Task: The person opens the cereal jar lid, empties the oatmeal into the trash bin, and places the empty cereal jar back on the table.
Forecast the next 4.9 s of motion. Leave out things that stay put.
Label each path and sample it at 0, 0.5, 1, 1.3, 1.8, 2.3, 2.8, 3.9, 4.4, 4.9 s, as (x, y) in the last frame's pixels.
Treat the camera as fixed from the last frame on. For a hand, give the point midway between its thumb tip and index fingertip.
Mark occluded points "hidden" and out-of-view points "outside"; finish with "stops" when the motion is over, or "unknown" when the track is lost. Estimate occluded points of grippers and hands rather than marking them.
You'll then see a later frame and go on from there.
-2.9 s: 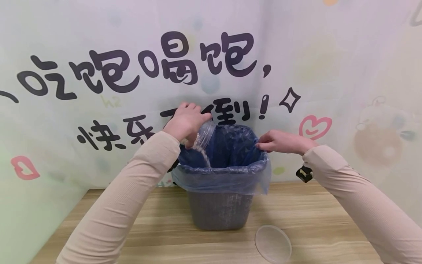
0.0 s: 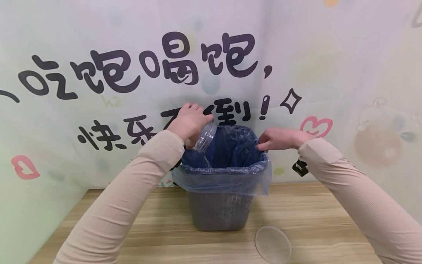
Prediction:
clear plastic cereal jar: (200, 134) (201, 134) (195, 133) (192, 131) (193, 132) (195, 133) (196, 132) (198, 134) stops
left hand: (200, 133) (199, 132) (195, 130) (192, 129) (193, 131) (192, 132) (193, 132) (196, 132) stops

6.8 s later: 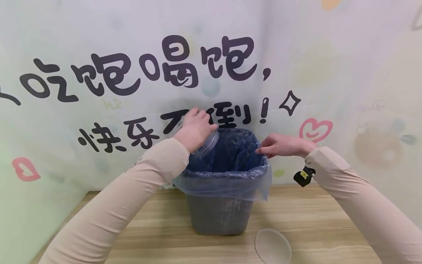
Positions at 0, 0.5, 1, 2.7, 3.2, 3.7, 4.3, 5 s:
clear plastic cereal jar: (199, 137) (199, 137) (199, 136) (206, 130) (211, 146) (205, 140) (197, 133) (182, 127)
left hand: (208, 130) (208, 133) (210, 133) (215, 126) (217, 141) unknown

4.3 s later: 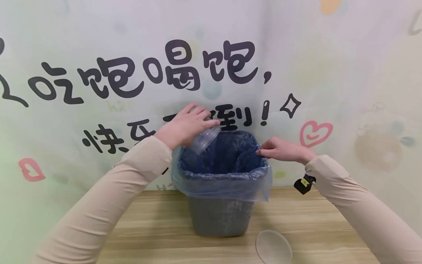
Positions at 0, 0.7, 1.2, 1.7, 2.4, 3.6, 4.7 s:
clear plastic cereal jar: (199, 134) (184, 129) (174, 128) (160, 143) (152, 177) (151, 210) (177, 240)
left hand: (204, 131) (187, 128) (175, 127) (160, 144) (150, 176) (149, 210) (173, 240)
right hand: (261, 157) (266, 155) (271, 161) (274, 170) (274, 191) (274, 211) (277, 222)

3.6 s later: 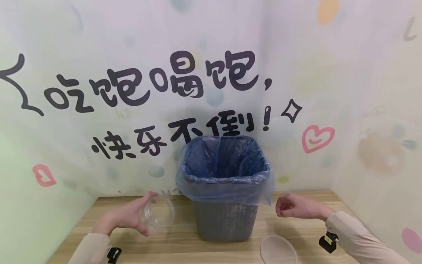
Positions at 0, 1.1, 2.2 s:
clear plastic cereal jar: (156, 213) (182, 243) (203, 252)
left hand: (155, 214) (178, 242) (201, 253)
right hand: (278, 214) (280, 225) (282, 232)

